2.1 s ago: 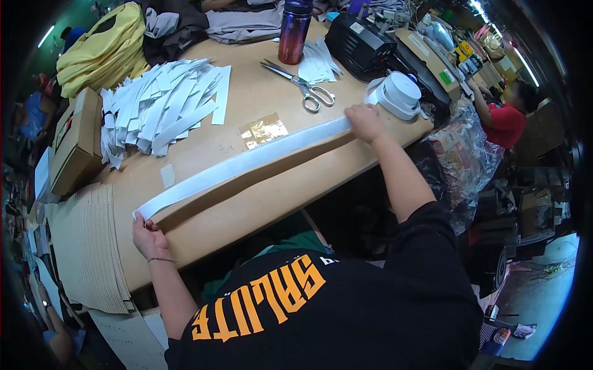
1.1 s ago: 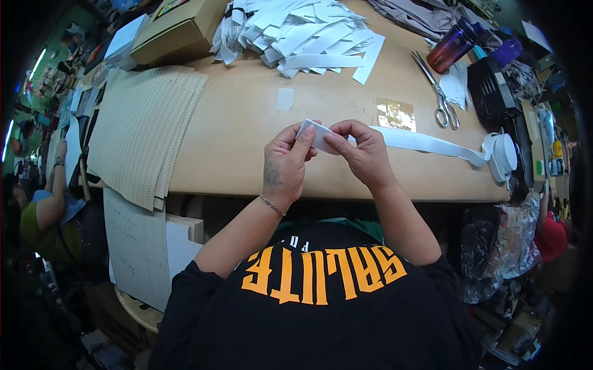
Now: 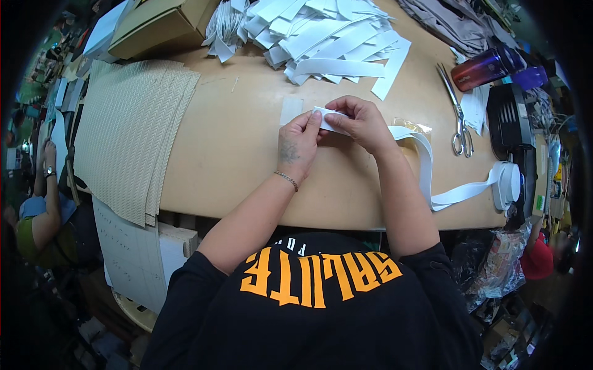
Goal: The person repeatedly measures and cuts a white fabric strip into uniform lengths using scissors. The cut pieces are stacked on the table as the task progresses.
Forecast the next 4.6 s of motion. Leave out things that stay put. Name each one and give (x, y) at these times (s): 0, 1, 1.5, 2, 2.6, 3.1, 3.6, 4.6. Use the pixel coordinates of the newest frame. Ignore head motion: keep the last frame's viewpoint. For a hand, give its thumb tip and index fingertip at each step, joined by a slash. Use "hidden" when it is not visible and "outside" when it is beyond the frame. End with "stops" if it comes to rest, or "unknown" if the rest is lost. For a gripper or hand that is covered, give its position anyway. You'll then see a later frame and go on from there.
long white fabric strip: (412, 135) (401, 131) (400, 131) (404, 134) (392, 131) (388, 129) (414, 136) (379, 127)
left hand: (321, 112)/(325, 111) (299, 130)/(303, 124) (299, 132)/(307, 122) (299, 132)/(306, 123) (291, 128)/(299, 120) (288, 126)/(297, 118) (292, 127)/(300, 120) (288, 124)/(295, 119)
right hand: (326, 116)/(327, 111) (321, 113)/(326, 111) (322, 115)/(324, 110) (320, 120)/(326, 106) (411, 147)/(412, 124) (417, 145)/(407, 128) (360, 139)/(358, 121) (400, 140)/(397, 133)

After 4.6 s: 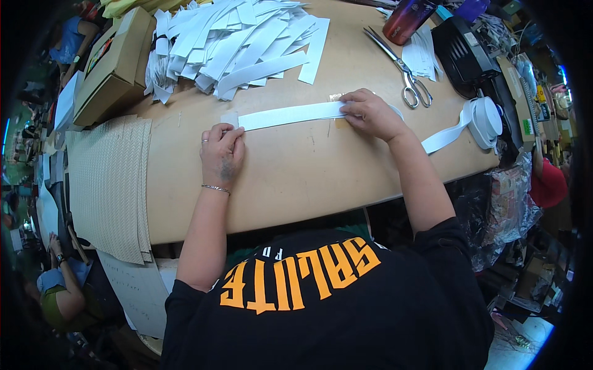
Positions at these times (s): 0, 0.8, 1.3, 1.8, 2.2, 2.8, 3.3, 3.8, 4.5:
long white fabric strip: (320, 111) (318, 110) (317, 110) (327, 110) (318, 113) (312, 113) (353, 102) stops
right hand: (347, 116)/(342, 110) (354, 115)/(353, 113) (355, 118)/(347, 111) (356, 127)/(346, 115) (352, 119)/(348, 113) (350, 118)/(341, 109) (306, 122)/(302, 115) (313, 126)/(299, 116) (312, 127)/(299, 117)

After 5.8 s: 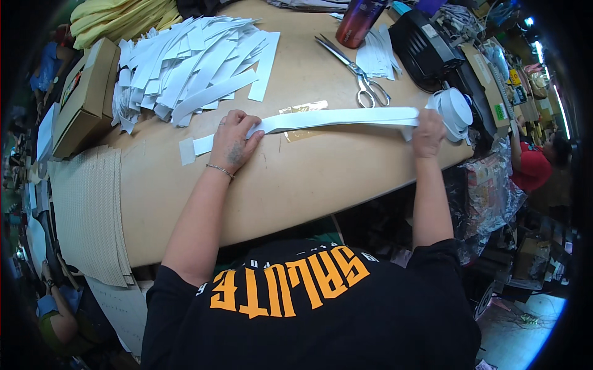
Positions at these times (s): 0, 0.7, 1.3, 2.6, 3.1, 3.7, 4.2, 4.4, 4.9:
silver scissors: (357, 72) (357, 72) (357, 72) (357, 72) (360, 68) (324, 203) (318, 191) (314, 179) (309, 167)
long white fabric strip: (320, 117) (321, 118) (293, 116) (312, 115) (311, 115) (318, 113) (316, 115) stops
left hand: (260, 133)/(257, 121) (260, 132)/(258, 120) (262, 129)/(259, 119) (259, 131)/(271, 122) (262, 132)/(272, 123) (261, 131)/(271, 122) (261, 134)/(272, 126) stops
right hand: (420, 118)/(419, 115) (433, 145)/(451, 122) (312, 121)/(306, 114) (352, 92)/(355, 85) (371, 87)/(381, 87) (336, 225)/(337, 238) (323, 206)/(328, 229) (318, 198)/(323, 222) (312, 195)/(320, 218)

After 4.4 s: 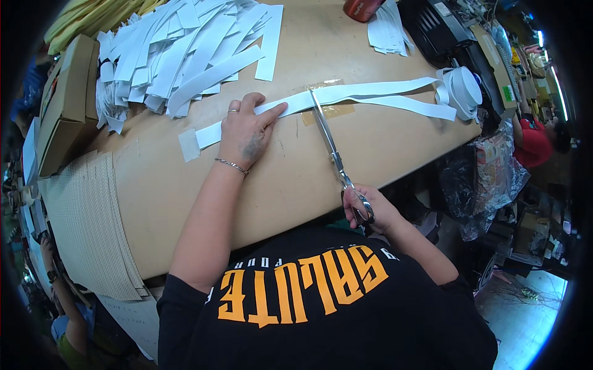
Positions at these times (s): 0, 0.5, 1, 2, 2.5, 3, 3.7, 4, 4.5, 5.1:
silver scissors: (339, 166) (334, 152) (334, 152) (349, 154) (369, 39) (360, 41) stops
long white fabric strip: (332, 94) (332, 96) (331, 97) (378, 91) (378, 91) (378, 91) (378, 91) (378, 91) (393, 92) (390, 120)
short white fabric piece: hidden hidden hidden (271, 114) (262, 112) (265, 114) (267, 113) (180, 20) hidden hidden
left hand: (270, 119)/(283, 108) (268, 121)/(282, 108) (269, 123)/(282, 109) (270, 120)/(284, 109) (270, 119)/(283, 109) (267, 124)/(277, 112) (266, 120)/(260, 109) (167, 38)/(163, 39) (324, 83)/(303, 69) (315, 137)/(306, 127)
right hand: (343, 185)/(345, 208) (337, 183)/(343, 205) (335, 188)/(344, 208) (364, 189)/(354, 201) (379, 67)/(387, 65) (299, 111)/(296, 97) (303, 109)/(304, 92) (349, 144)/(358, 127) (340, 142)/(348, 128) (354, 138)/(360, 131)

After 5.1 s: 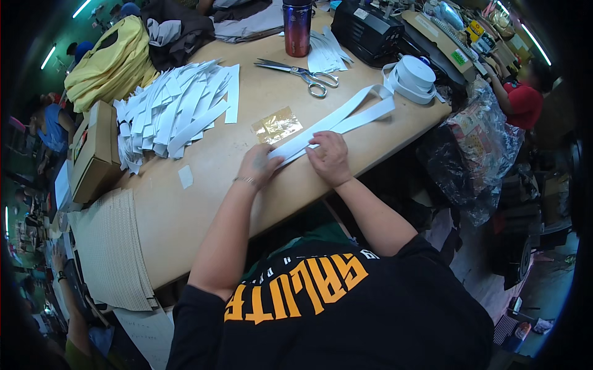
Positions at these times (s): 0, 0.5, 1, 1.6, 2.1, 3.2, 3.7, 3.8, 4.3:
long white fabric strip: (329, 125) (284, 151) (292, 143) (284, 156) (290, 143) (259, 177) (255, 183) stops
white fabric roll: (412, 79) (399, 75) (408, 77) stops
left hand: (279, 159)/(272, 154) (196, 240)/(192, 238) (190, 256)/(185, 255) (200, 240)/(199, 239) (196, 227)/(196, 220) (195, 232)/(193, 220) (191, 229)/(193, 216) (190, 229)/(192, 216) (202, 235)/(194, 218)
right hand: (309, 151)/(312, 144) (357, 135)/(359, 124) (383, 80)/(375, 71) (378, 86)/(363, 67) (251, 174)/(243, 171) (234, 226)/(230, 212) (223, 218)/(227, 209) (222, 218)/(226, 210) (222, 224)/(223, 212)

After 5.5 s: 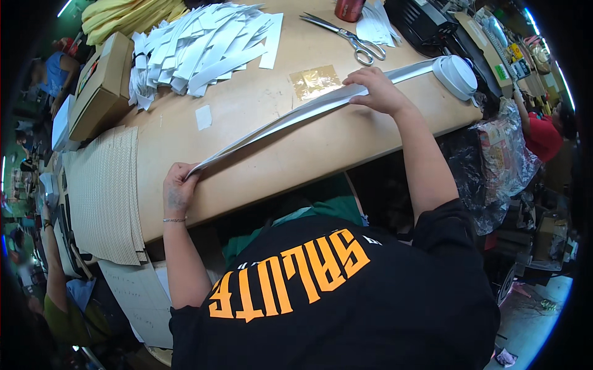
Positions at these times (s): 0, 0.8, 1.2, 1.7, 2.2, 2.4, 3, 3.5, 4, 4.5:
long white fabric strip: (301, 113) (298, 115) (312, 111) (294, 122) (293, 123) (294, 123) (294, 127) (299, 121) (298, 119) (303, 118)
left hand: (197, 172)/(198, 165) (216, 193)/(199, 155) (236, 151)/(234, 147) (197, 189)/(186, 173) (210, 198)/(198, 183) (208, 195)/(200, 183) (210, 176)/(202, 163) (206, 166)/(204, 151) (201, 157)/(197, 148) (197, 158)/(195, 154)
right hand: (348, 104)/(341, 84) (341, 97)/(335, 93) (345, 95)/(342, 91) (332, 95)/(333, 83) (231, 182)/(218, 169) (233, 180)/(218, 169) (233, 176)/(222, 167) (233, 152)/(232, 148) (219, 150)/(222, 146) (222, 157)/(225, 148)

